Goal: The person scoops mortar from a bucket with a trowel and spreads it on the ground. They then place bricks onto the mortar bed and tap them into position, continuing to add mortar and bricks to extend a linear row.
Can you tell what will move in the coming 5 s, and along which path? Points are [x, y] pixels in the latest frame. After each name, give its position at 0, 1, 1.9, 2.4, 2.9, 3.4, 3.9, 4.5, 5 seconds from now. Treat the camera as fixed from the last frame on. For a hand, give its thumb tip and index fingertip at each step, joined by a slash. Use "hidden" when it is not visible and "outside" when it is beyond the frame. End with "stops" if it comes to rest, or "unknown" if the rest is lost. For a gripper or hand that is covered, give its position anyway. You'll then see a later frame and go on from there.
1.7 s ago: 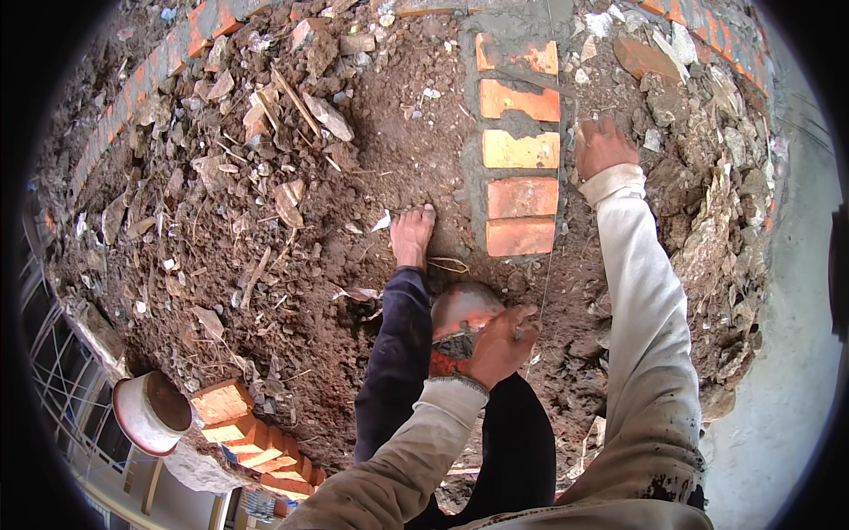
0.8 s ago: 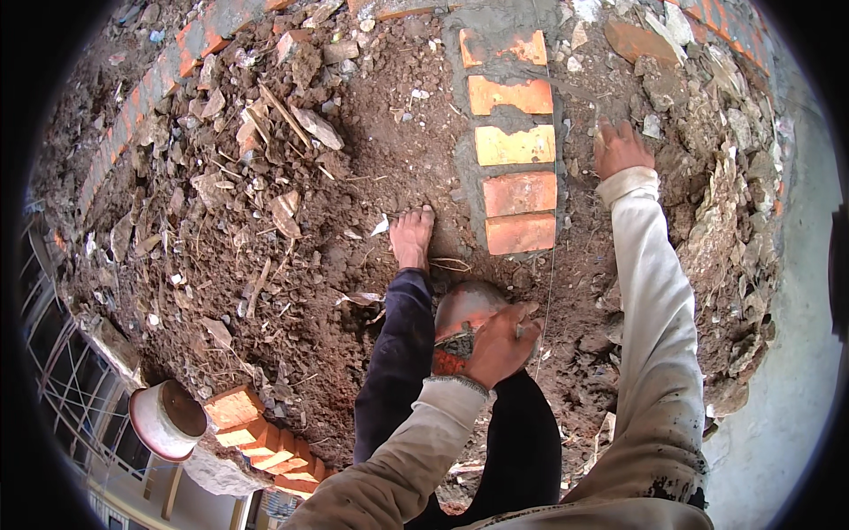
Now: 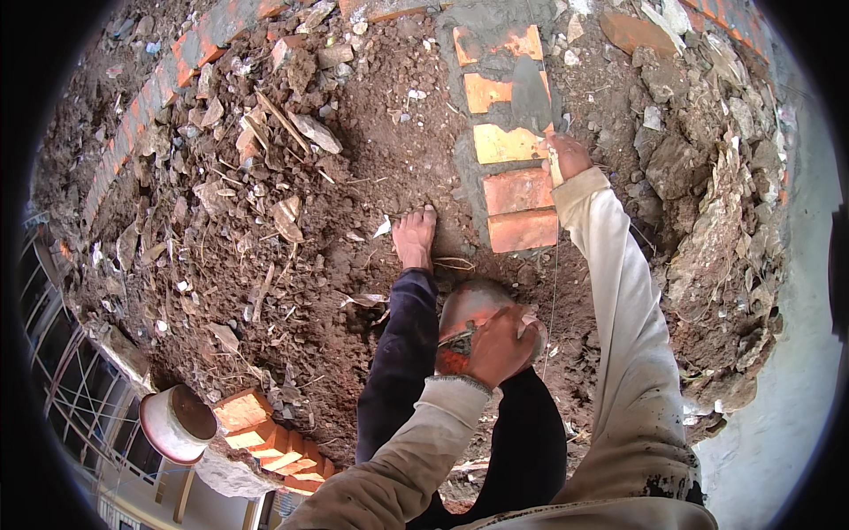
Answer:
metal trowel with wooden handle: [533, 103] [494, 112] [515, 123] [545, 118] [520, 147] [539, 156] [546, 157] [536, 153] [526, 143]
right hand: [551, 132]/[541, 141] [511, 145]/[520, 148] [531, 156]/[537, 165] [552, 153]/[557, 163] [550, 179]/[551, 176] [571, 199]/[582, 187] [561, 198]/[572, 199] [550, 192]/[552, 195] [539, 181]/[542, 183]

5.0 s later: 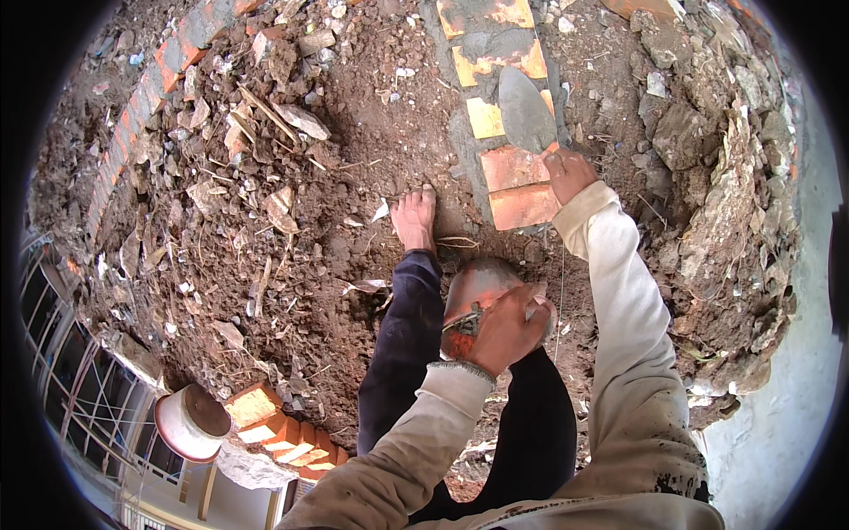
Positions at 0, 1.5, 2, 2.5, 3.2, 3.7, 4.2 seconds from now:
metal trowel with wooden handle: [528, 115] [543, 134] [549, 118] [546, 134] [564, 130] [568, 106] [549, 129]
right hand: [543, 155]/[547, 157] [559, 175]/[568, 173] [559, 167]/[567, 164] [584, 174]/[593, 162] [605, 170]/[612, 156] [597, 148]/[609, 144] [546, 168]/[557, 178]

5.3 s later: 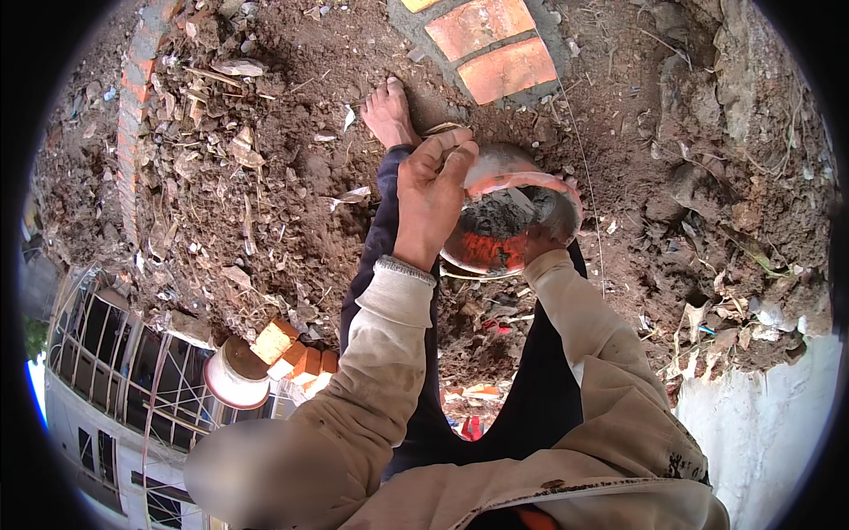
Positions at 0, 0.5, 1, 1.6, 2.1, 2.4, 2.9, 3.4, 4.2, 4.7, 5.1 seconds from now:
metal trowel with wooden handle: [515, 212] [513, 241] [555, 105] [548, 10] [545, 17] [495, 38] [528, 41] [497, 45] [503, 47] [525, 46] [512, 34]
left hand: [470, 148]/[471, 138] [471, 142]/[472, 132] [369, 133]/[387, 122] [350, 146]/[368, 141] [359, 145]/[374, 130] [374, 143]/[390, 129] [388, 138]/[404, 128] [393, 139]/[408, 128] [403, 138]/[416, 128] [407, 140]/[419, 131] [410, 144]/[424, 133]
right hand: [530, 247]/[535, 230] [534, 250]/[540, 259] [619, 163]/[615, 134] [589, 55]/[587, 24] [582, 81]/[595, 62] [523, 99]/[544, 83] [543, 99]/[548, 95] [522, 95]/[522, 97] [547, 96]/[560, 75] [550, 99]/[558, 99] [532, 94]/[546, 88]

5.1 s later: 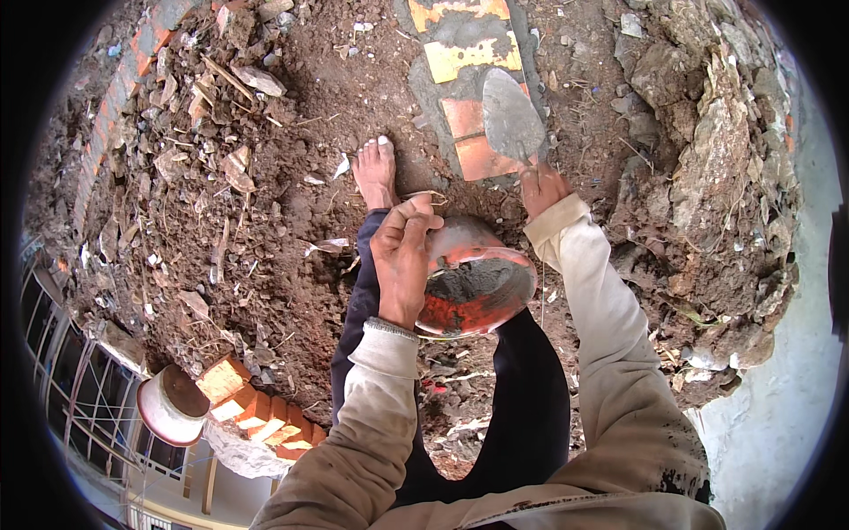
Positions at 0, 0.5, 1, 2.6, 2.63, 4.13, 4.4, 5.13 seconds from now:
metal trowel with wooden handle: [512, 122] [487, 119] [524, 298] [561, 138] [562, 142] [513, 134] [523, 139] [554, 135]
left hand: [421, 209]/[431, 201] [432, 210]/[440, 203] [312, 438]/[311, 423] [466, 414]/[468, 411] [467, 413]/[469, 410] [457, 405]/[460, 401] [454, 405]/[458, 401] [450, 400]/[454, 397]
right hand: [517, 180]/[527, 175] [501, 170]/[508, 161] [551, 337]/[554, 315] [596, 179]/[589, 151] [593, 185]/[587, 156] [563, 177]/[549, 146] [565, 181]/[557, 152] [577, 192]/[577, 164]

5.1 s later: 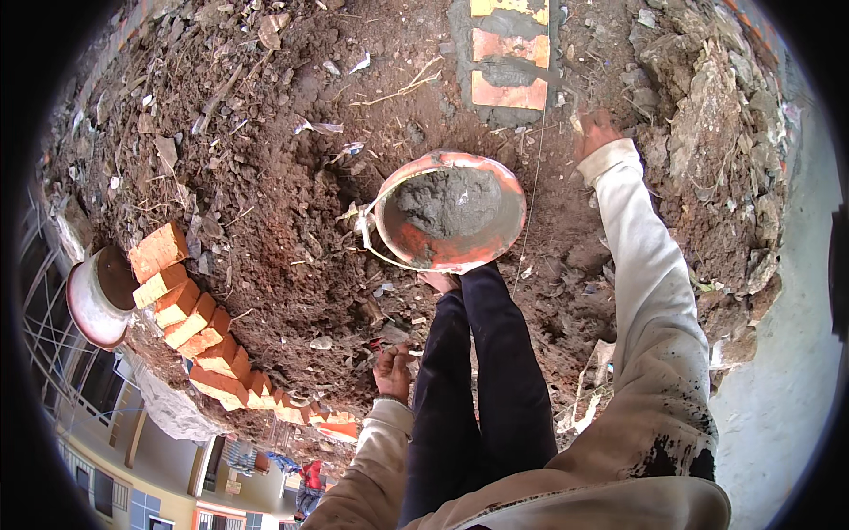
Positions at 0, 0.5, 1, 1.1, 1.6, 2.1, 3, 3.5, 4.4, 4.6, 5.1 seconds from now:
metal trowel with wooden handle: [565, 82] [540, 97] [560, 87] [566, 74] [549, 90] [569, 109] [541, 103] [517, 122] [528, 133] [543, 115] [514, 244]
left hand: [403, 351]/[407, 349] [398, 346]/[401, 344] [404, 344]/[408, 343] [404, 345]/[408, 344] [405, 345]/[407, 341] [403, 348]/[405, 343] [406, 344]/[409, 341] [402, 343]/[404, 339] [396, 320]/[399, 318] [393, 297]/[394, 290] [400, 238]/[401, 232]
right hand: [579, 136]/[581, 113] [559, 155]/[566, 137] [575, 142]/[583, 124] [579, 138]/[587, 118] [568, 143]/[570, 118] [582, 166]/[588, 143] [547, 142]/[548, 147] [532, 170]/[555, 151] [549, 173]/[553, 160] [551, 165]/[555, 155] [506, 305]/[524, 286]

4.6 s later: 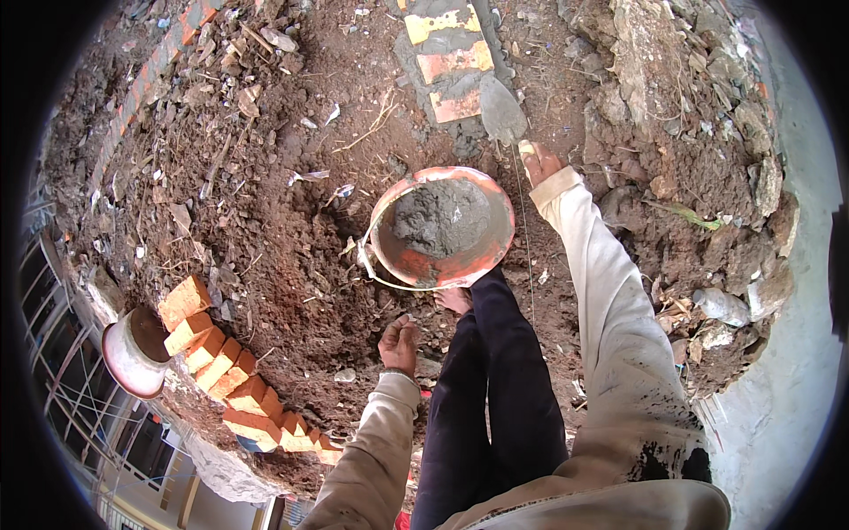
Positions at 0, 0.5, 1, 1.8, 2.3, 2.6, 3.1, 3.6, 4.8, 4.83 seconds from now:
metal trowel with wooden handle: [503, 114] [504, 240] [581, 336] [563, 352] [526, 293] [523, 298] [531, 341] [554, 398] [718, 218] [720, 215]
orange mortar bucket: [442, 228] [444, 223] [440, 220] [462, 407] [453, 387] [462, 377] [468, 366] stops
long green leaf: [688, 215] [688, 215] [688, 215] [688, 215] [688, 215] [688, 215] [688, 215] [688, 215] [676, 258] [666, 254]
left hand: [407, 320]/[407, 315] [404, 264]/[406, 260] [392, 255]/[404, 255] [450, 414]/[450, 429] [443, 417]/[446, 423] [454, 415]/[458, 416] [439, 407]/[428, 400] [420, 431]/[420, 428] [459, 438]/[458, 434] [459, 438]/[457, 435]
right hand: [524, 158]/[528, 149] [513, 303]/[526, 280] [558, 399]/[572, 380] [556, 393]/[565, 377] [526, 331]/[533, 308] [522, 342]/[529, 318] [535, 385]/[543, 364] [546, 433]/[557, 415] [698, 284]/[713, 250] [697, 282]/[713, 248]

